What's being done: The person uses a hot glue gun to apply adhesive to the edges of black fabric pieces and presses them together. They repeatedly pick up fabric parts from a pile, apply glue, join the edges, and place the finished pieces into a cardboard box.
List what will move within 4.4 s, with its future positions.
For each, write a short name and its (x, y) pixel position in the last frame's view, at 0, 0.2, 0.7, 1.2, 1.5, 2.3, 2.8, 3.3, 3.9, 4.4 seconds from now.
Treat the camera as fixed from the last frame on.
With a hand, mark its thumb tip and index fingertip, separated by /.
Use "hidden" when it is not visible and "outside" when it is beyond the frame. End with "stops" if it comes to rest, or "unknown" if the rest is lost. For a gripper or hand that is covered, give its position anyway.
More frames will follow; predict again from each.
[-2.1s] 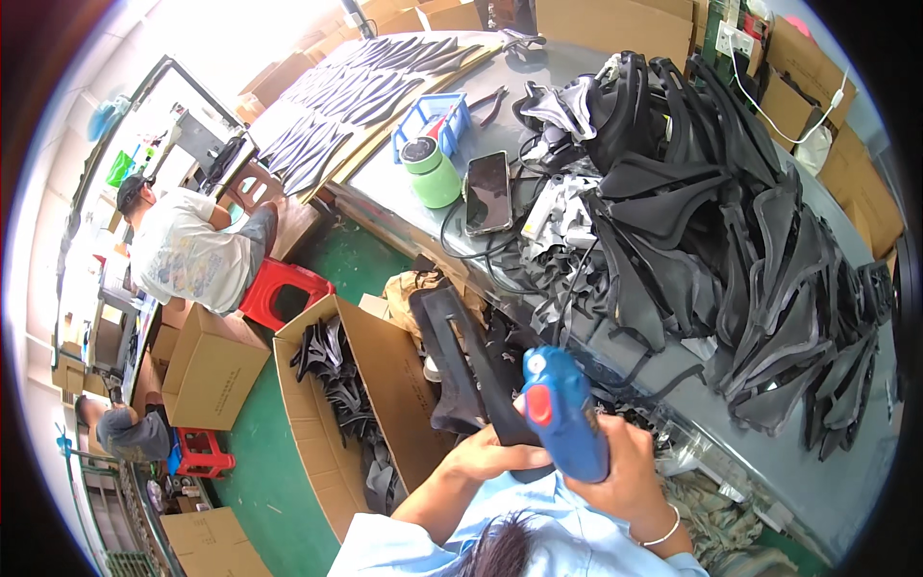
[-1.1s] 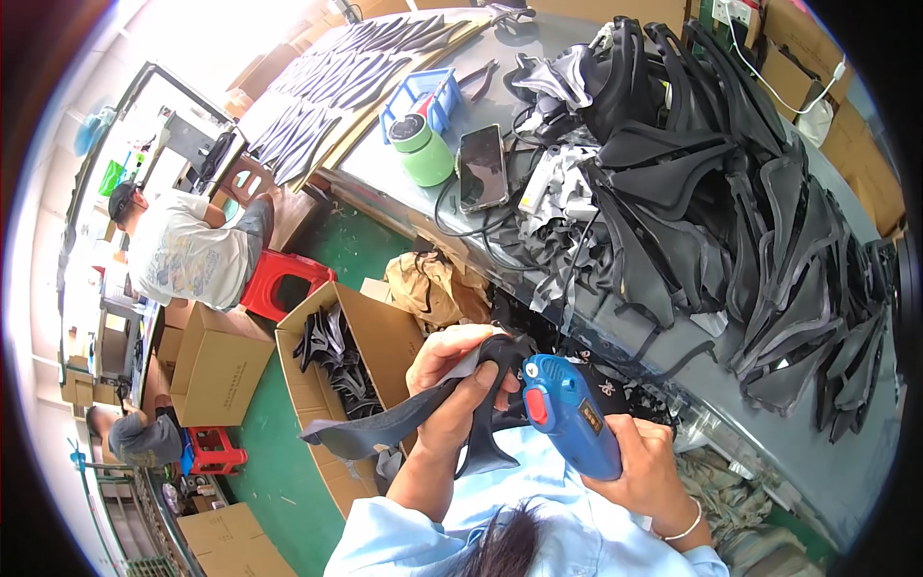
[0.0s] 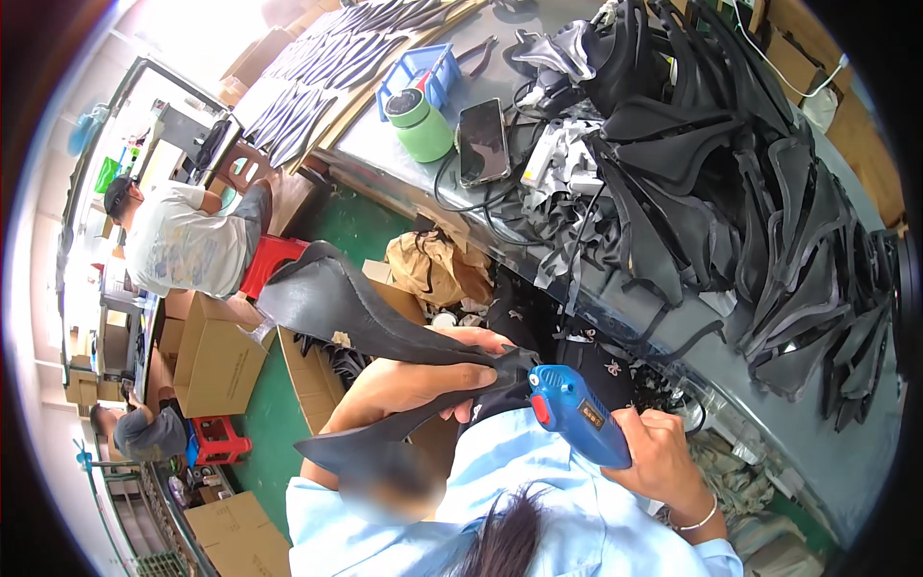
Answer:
blue handheld electric tool: (577, 414) (574, 416) (561, 417) (562, 391) (563, 394) (556, 391) (559, 395) (594, 362) (669, 300) (582, 395)
black forked fabric piece: (392, 342) (388, 333) (396, 336) (431, 320) (436, 339) (446, 363) (459, 348) (538, 406) (546, 362) (445, 328)
left hand: (488, 379)/(502, 352) (492, 383)/(509, 355) (515, 383)/(540, 351) (416, 310)/(400, 253) (420, 323)/(395, 281) (477, 350)/(443, 309) (500, 350)/(499, 301) (556, 433)/(580, 373) (549, 382)/(567, 344) (451, 342)/(461, 313)
right hand: (606, 460)/(616, 425) (602, 460)/(614, 428) (588, 464)/(600, 430) (583, 443)/(596, 403) (580, 449)/(595, 405) (567, 448)/(588, 406) (570, 442)/(595, 404) (566, 431)/(604, 383) (609, 363)/(647, 338) (593, 447)/(615, 408)

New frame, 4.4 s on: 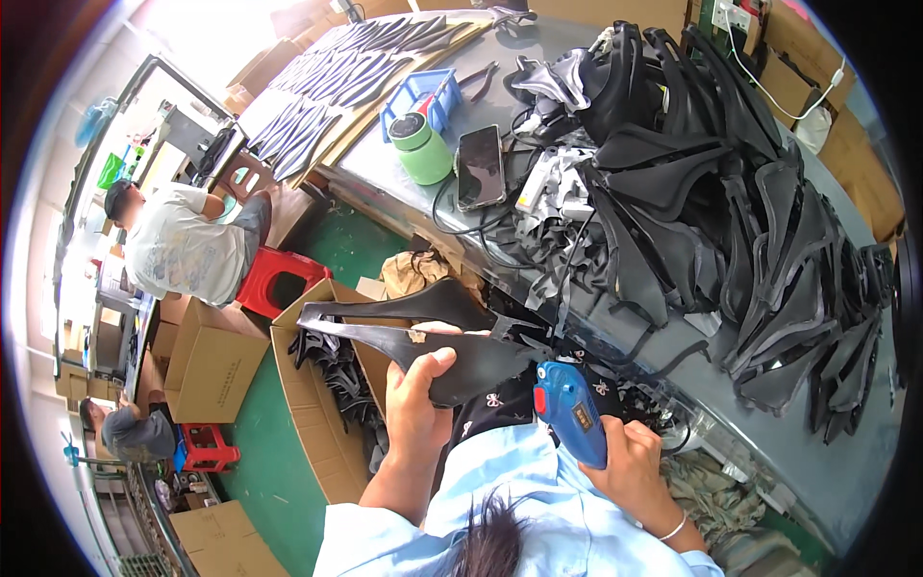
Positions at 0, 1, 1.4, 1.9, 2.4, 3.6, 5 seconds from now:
blue handheld electric tool: (570, 411) (588, 402) (580, 401) (643, 407) (710, 409) (563, 411) (664, 320)
black forked fabric piece: (440, 343) (335, 448) (388, 455) hidden hidden hidden hidden
black forked fabric piece: (786, 224) (786, 224) (786, 224) (786, 224) (778, 240) (534, 320) (559, 405)
left hand: (445, 356)/(454, 330) (330, 444)/(336, 439) (397, 452)/(402, 452) (729, 309)/(725, 295) (726, 290)/(721, 284) (467, 375)/(517, 318) (555, 414)/(592, 387)
right hand: (580, 461)/(601, 423) (588, 450)/(604, 419) (582, 452)/(602, 421) (612, 448)/(650, 420) (665, 425)/(697, 413) (554, 464)/(589, 429) (610, 394)/(646, 353)

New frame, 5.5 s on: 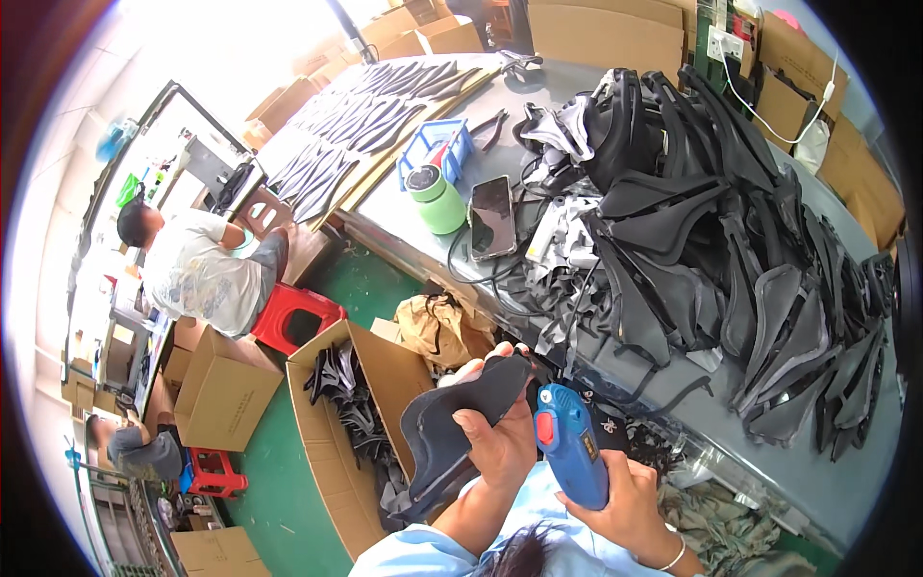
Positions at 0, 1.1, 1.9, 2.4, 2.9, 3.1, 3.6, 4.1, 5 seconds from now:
blue handheld electric tool: (571, 444) (579, 438) (575, 445) (573, 448) (559, 456) (556, 459) (587, 451) (567, 451) (575, 445)
black forked fabric piece: (454, 415) (449, 397) (445, 421) (415, 403) (440, 375) (465, 388) (493, 397) (471, 418) (465, 432)
left hand: (452, 423)/(477, 358) (490, 382)/(502, 347) (499, 397)/(491, 359) (516, 403)/(519, 375) (524, 403)/(536, 378) (541, 407)/(550, 386) (553, 446)/(559, 414) (476, 365)/(469, 338) (518, 397)/(513, 373)
right hand: (559, 501)/(597, 457) (589, 489)/(612, 447) (581, 498)/(604, 456) (583, 496)/(606, 457) (575, 506)/(593, 467) (566, 518)/(583, 473) (577, 507)/(602, 457) (569, 510)/(593, 464) (590, 494)/(609, 452)

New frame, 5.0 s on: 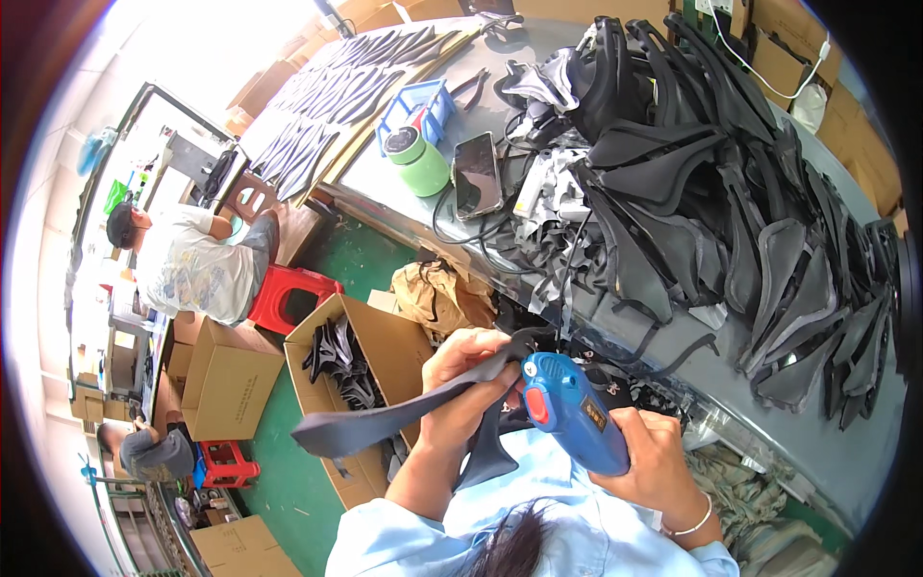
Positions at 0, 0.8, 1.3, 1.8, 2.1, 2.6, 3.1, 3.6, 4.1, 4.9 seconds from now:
blue handheld electric tool: (573, 411) (579, 427) (566, 431) (546, 429) (562, 409) (558, 412) (556, 405) (552, 422) (615, 344) (573, 408)
black forked fabric piece: (440, 404) (382, 349) (381, 358) (404, 360) (439, 345) (452, 377) (452, 379) (478, 368) (559, 444) (436, 344)
left hand: (508, 362)/(500, 336) (487, 385)/(503, 363) (507, 399)/(526, 373) (521, 388)/(539, 355) (427, 332)/(406, 274) (465, 360)/(439, 315) (483, 363)/(462, 322) (502, 381)/(525, 342) (567, 457)/(591, 414) (448, 360)/(454, 341)
right hand: (592, 463)/(609, 418) (603, 466)/(618, 437) (592, 470)/(607, 441) (572, 476)/(586, 437) (579, 462)/(595, 421) (572, 465)/(587, 425) (569, 455)/(591, 416) (565, 463)/(589, 426) (591, 419)/(621, 374) (589, 452)/(605, 416)

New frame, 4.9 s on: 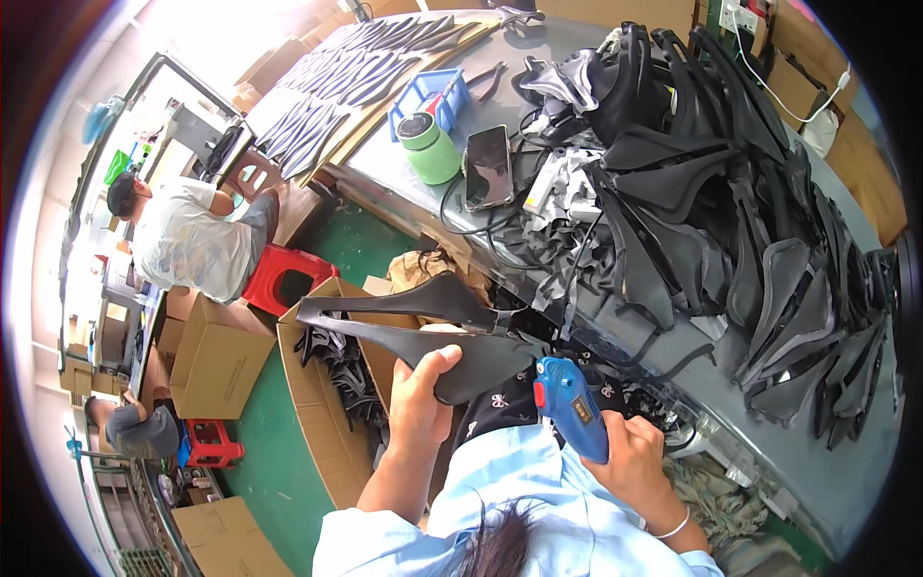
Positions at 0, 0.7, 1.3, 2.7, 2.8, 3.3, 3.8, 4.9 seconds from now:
blue handheld electric tool: (571, 408) (578, 402) (600, 396) (742, 344) (715, 343) (565, 413) (564, 415) (620, 363)
black forked fabric piece: (440, 335) (362, 367) (385, 471) hidden hidden hidden hidden hidden
black forked fabric piece: (795, 293) (795, 293) hidden (675, 366) (643, 362) (536, 322) (549, 327) (522, 376)
left hand: (451, 352)/(457, 333) (366, 390)/(369, 386) (409, 439)/(411, 437) (608, 367)/(627, 361) (561, 335)/(601, 340) (460, 416)/(530, 334) (480, 424)/(523, 350) (498, 372)/(535, 320)
right hand: (584, 453)/(603, 418) (582, 450)/(600, 415) (588, 444)/(614, 417) (691, 378)/(722, 369) (666, 386)/(704, 372) (560, 469)/(591, 433) (558, 474)/(591, 432) (590, 430)/(627, 391)

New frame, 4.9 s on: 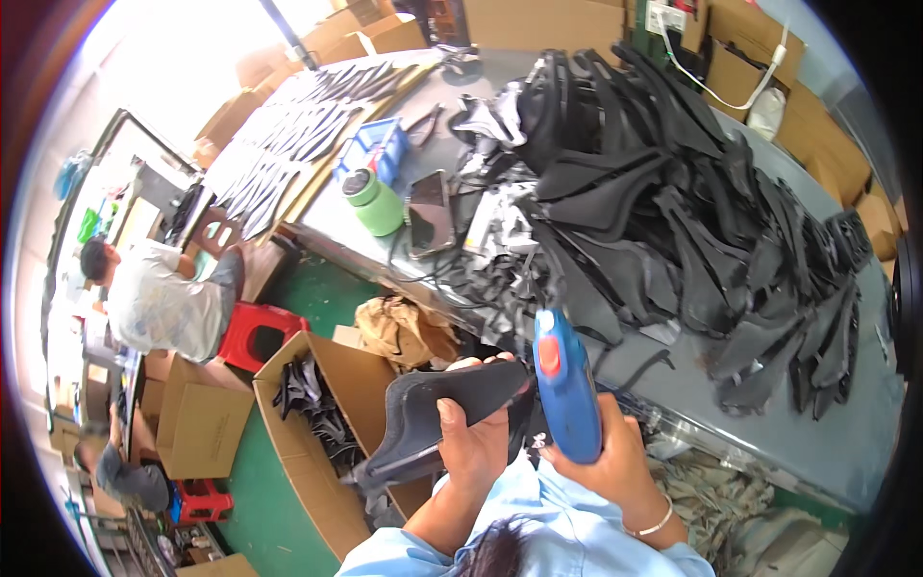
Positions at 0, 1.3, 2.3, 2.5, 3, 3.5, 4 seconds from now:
blue handheld electric tool: (567, 385) (541, 434) (530, 439) (531, 440) (521, 449) (516, 456) (510, 441)
black forked fabric piece: (440, 414) (382, 415) (378, 418) (352, 400) (397, 367) (432, 404) (419, 401)
left hand: (444, 409)/(477, 357) (424, 405)/(444, 364) (452, 398)/(447, 365) (458, 403)/(457, 371) (482, 412)/(489, 387) (512, 415)/(515, 395) (438, 427)/(474, 360)
right hand: (547, 451)/(578, 410) (557, 481)/(573, 446) (542, 488)/(557, 449) (545, 489)/(560, 448) (541, 499)/(551, 459) (526, 522)/(538, 471) (519, 496)/(534, 453)

